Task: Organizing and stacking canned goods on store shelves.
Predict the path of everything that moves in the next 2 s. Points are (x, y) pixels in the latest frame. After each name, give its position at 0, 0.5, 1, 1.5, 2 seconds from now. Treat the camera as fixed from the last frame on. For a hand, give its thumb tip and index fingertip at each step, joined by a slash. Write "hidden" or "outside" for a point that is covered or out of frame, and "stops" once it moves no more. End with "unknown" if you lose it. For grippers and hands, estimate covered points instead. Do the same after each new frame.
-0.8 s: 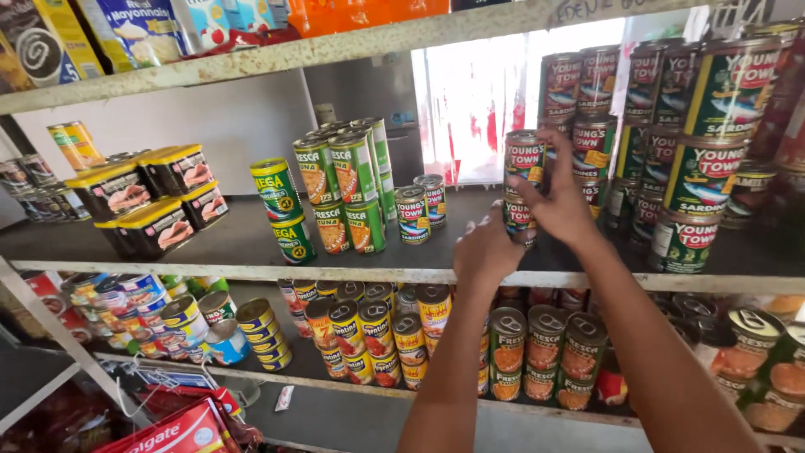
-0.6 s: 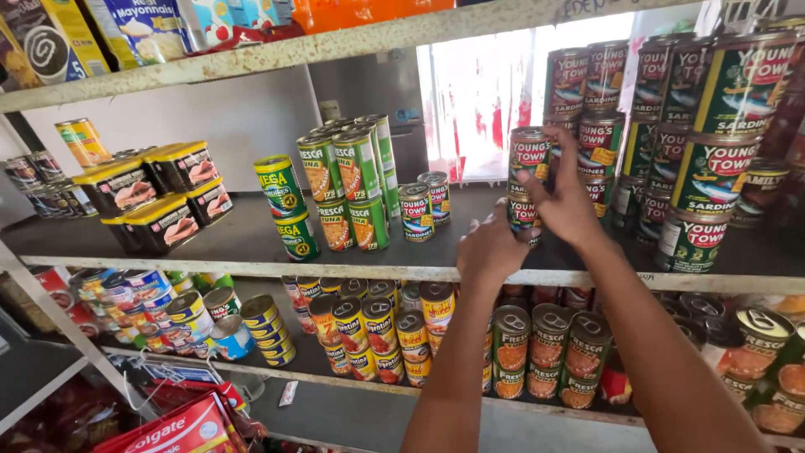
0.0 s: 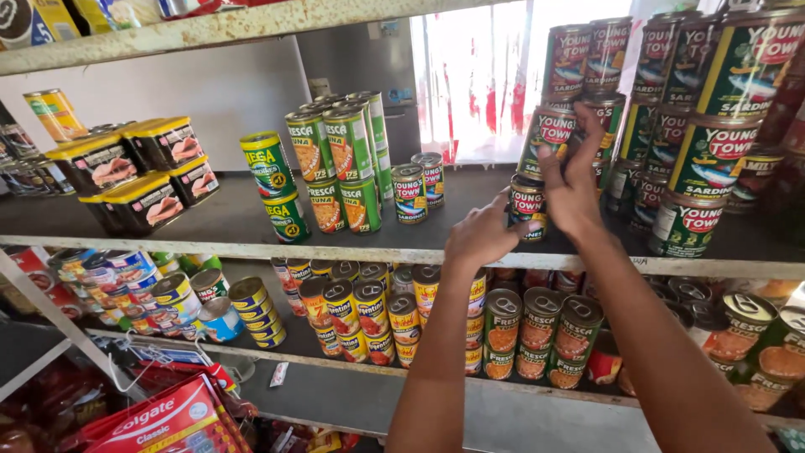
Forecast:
left hand: (540, 226)/(510, 186) (540, 226)/(508, 187) (540, 224)/(507, 188) (538, 226)/(504, 190) (537, 227)/(504, 203)
right hand: (542, 146)/(580, 104) (515, 172)/(559, 115) (513, 173)/(559, 118) (507, 174)/(558, 117) (506, 174)/(558, 120)

